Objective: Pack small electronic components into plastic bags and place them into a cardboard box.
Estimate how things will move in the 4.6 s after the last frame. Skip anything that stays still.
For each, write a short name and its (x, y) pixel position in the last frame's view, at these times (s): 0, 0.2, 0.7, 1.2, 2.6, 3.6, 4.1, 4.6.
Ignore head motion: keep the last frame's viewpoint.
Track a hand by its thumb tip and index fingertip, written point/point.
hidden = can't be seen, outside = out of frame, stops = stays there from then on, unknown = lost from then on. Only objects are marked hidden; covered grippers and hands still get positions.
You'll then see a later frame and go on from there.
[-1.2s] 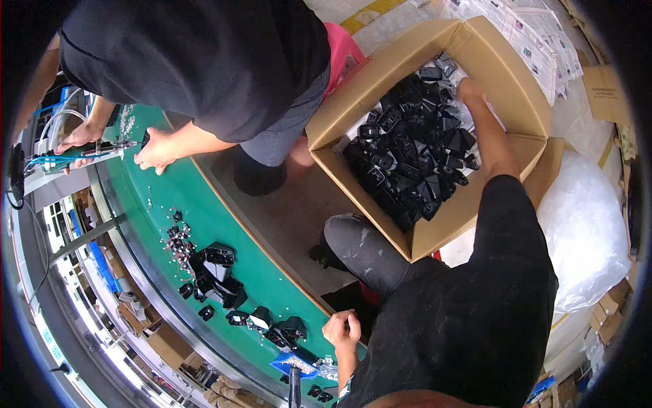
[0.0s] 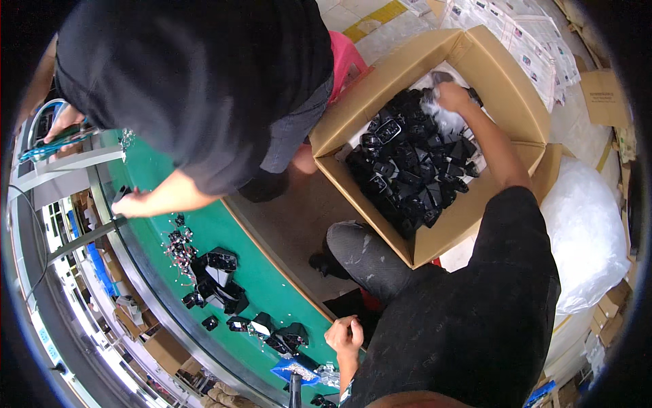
small clear plastic bag: (444, 114) (451, 147) (445, 114) (455, 120) (475, 304) hidden hidden hidden
left hand: (353, 319)/(354, 320) (353, 317)/(354, 319) (355, 317)/(356, 319) (361, 308)/(357, 305) (459, 349)/(465, 322) (429, 335)/(426, 326) (409, 353)/(409, 341) (383, 374)/(383, 363)
right hand: (442, 99)/(442, 97) (444, 131)/(436, 130) (448, 98)/(453, 96) (452, 99)/(457, 102) (483, 304)/(484, 301) unknown

